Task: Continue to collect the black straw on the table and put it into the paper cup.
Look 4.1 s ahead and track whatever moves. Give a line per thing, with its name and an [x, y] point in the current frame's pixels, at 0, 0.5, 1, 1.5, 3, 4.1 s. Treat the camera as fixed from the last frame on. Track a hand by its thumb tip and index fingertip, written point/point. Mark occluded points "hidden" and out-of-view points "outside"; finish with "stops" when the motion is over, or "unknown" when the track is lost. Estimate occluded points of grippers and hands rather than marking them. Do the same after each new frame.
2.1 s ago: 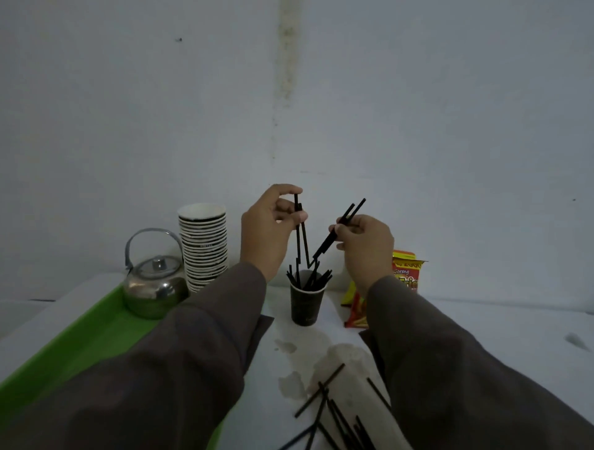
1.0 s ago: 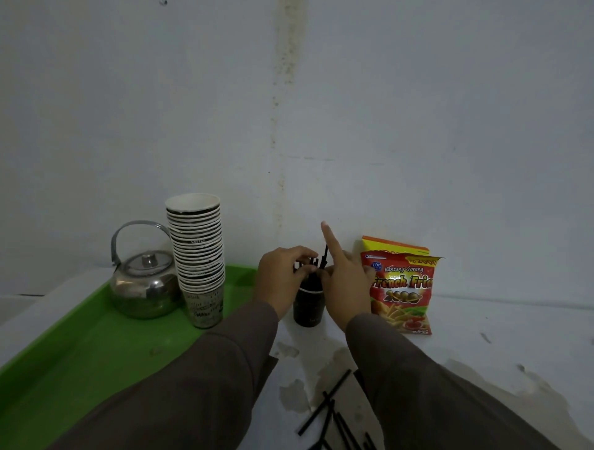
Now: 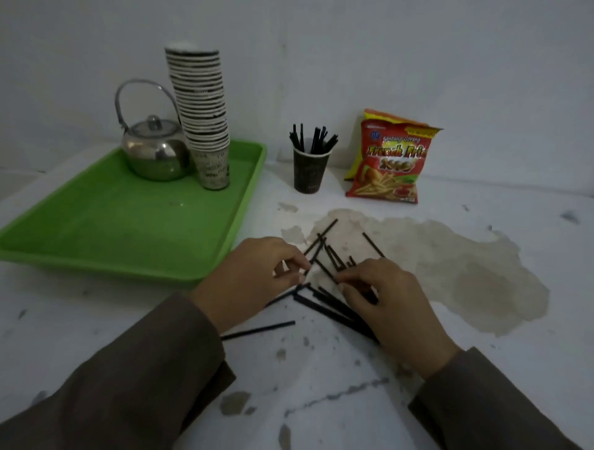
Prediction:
black straw: [252, 331] [291, 324] [297, 301] [294, 256] [312, 89] hidden
bunch of black straws: [339, 306] [324, 297] [326, 300] [360, 268] [329, 116] hidden
left hand: [305, 272]/[310, 265] [299, 320]/[300, 299] [288, 297]/[298, 285] [297, 256]/[314, 247] [317, 94]/[317, 36] [330, 205]/[338, 199]
right hand: [339, 284]/[331, 280] [331, 326]/[328, 323] [344, 334]/[341, 325] [351, 274]/[349, 262] [332, 103]/[332, 99] [375, 222]/[373, 213]

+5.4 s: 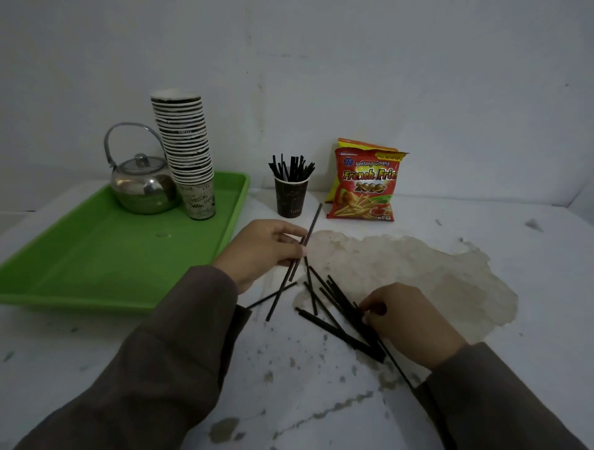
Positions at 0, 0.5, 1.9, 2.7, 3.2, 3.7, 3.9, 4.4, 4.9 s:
pair of black straws: [305, 242] [320, 263] [283, 123] [292, 148] [286, 157] hidden hidden hidden hidden
pair of black straws: [368, 322] [356, 302] [315, 135] [303, 154] [296, 161] hidden hidden hidden hidden
black straw: [271, 296] [271, 296] [271, 296] [271, 296] [271, 296] [271, 296] [271, 296] [281, 289] [281, 291]
left hand: [306, 249]/[310, 235] [321, 268]/[328, 265] [285, 129]/[285, 122] [291, 161]/[289, 159] [283, 157]/[290, 145] [253, 165]/[278, 134] [267, 222]/[286, 203] [273, 291]/[274, 286] [263, 294]/[273, 292]
right hand: [365, 307]/[355, 298] [361, 306]/[364, 315] [321, 116]/[322, 113] [297, 151]/[298, 150] [300, 150]/[291, 141] [335, 151]/[320, 134] [336, 220]/[321, 212] [313, 317]/[313, 297] [324, 306]/[319, 303]

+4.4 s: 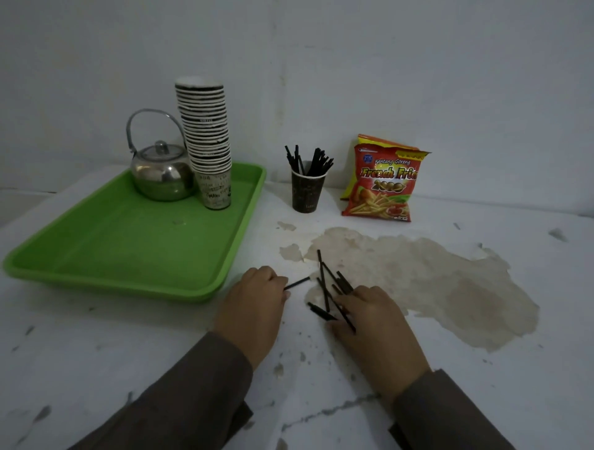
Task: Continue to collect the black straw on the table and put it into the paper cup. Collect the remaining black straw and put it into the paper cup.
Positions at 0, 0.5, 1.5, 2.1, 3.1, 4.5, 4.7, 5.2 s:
black straw: [294, 284] [294, 286] [314, 274] [306, 130] [308, 146] hidden hidden hidden
bunch of black straws: [327, 315] [336, 316] [360, 287] [356, 137] [319, 140] hidden hidden hidden
bunch of black straws: hidden hidden [346, 323] [346, 323] [346, 323] [346, 323] [349, 312] [358, 316]
left hand: [287, 285]/[286, 280] [276, 288]/[285, 286] [309, 282]/[315, 277] [306, 134]/[315, 129] [307, 149]/[313, 127] [292, 305]/[336, 280] [294, 304]/[336, 286] [319, 290]/[324, 289]
right hand: [326, 314]/[326, 294] [338, 303]/[331, 300] [353, 279]/[335, 287] [353, 141]/[345, 139] [313, 151]/[320, 133] [333, 323]/[338, 298] [350, 341]/[350, 332] [356, 304]/[352, 305]

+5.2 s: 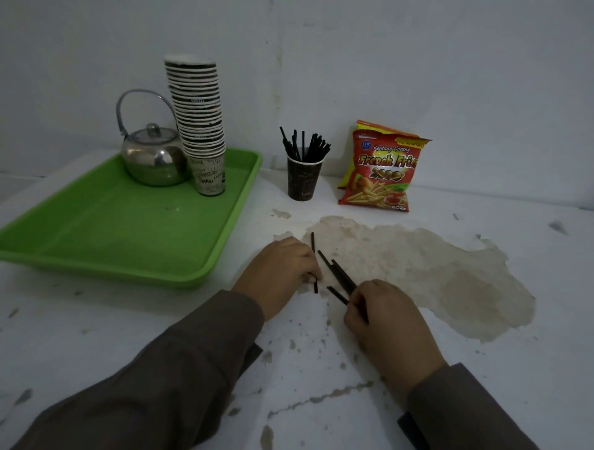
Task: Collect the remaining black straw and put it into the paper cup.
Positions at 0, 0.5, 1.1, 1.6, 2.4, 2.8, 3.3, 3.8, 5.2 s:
pair of black straws: [315, 264] [346, 286] [328, 277] [340, 232] [301, 101] [302, 115] [300, 152] hidden hidden
bunch of black straws: [346, 302] [377, 278] [367, 284] [384, 277] [332, 74] [311, 96] [310, 123] hidden hidden
bunch of black straws: [344, 279] [344, 279] [344, 279] [344, 279] [344, 279] [344, 279] [344, 279] [344, 279] [333, 273]
left hand: [311, 278]/[317, 277] [342, 281]/[349, 285] [333, 285]/[342, 288] [327, 234]/[337, 224] [307, 87]/[309, 27] [304, 110]/[306, 62] [303, 145]/[305, 133] [312, 192]/[326, 181] [325, 270]/[333, 243]
right hand: [348, 292]/[345, 293] [377, 275]/[373, 277] [372, 285]/[363, 275] [380, 258]/[371, 263] [334, 94]/[352, 51] [315, 121]/[319, 92] [315, 142]/[313, 129] [339, 189]/[333, 181] [338, 268]/[338, 273]

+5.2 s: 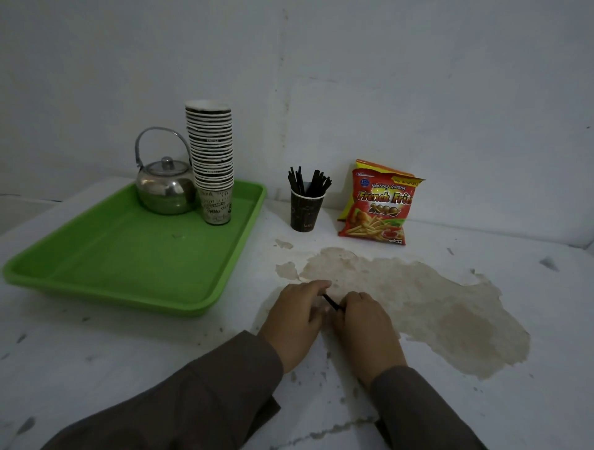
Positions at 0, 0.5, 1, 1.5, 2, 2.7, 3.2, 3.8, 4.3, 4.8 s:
dark paper cup: [304, 212] [304, 212] [304, 212] [304, 212] [304, 212] [304, 212] [304, 212] [304, 208] [304, 203] [304, 200]
bunch of black straws: [334, 304] [334, 297] [325, 182] [322, 146] [329, 166] [314, 178] hidden hidden hidden hidden
left hand: [326, 301]/[334, 276] [325, 270]/[325, 249] [320, 157]/[323, 141] [304, 136]/[306, 121] [301, 157]/[304, 148] [300, 170]/[302, 166] [304, 173]/[307, 166] [296, 179]/[304, 165] [300, 198]/[296, 171] [298, 200]/[294, 178]
right hand: [339, 300]/[338, 304] [326, 272]/[317, 281] [323, 162]/[321, 132] [326, 139]/[331, 114] [327, 171]/[341, 153] [324, 179]/[326, 170] [302, 191]/[333, 165] [301, 203]/[322, 178] [303, 198]/[314, 174] [299, 202]/[315, 176]

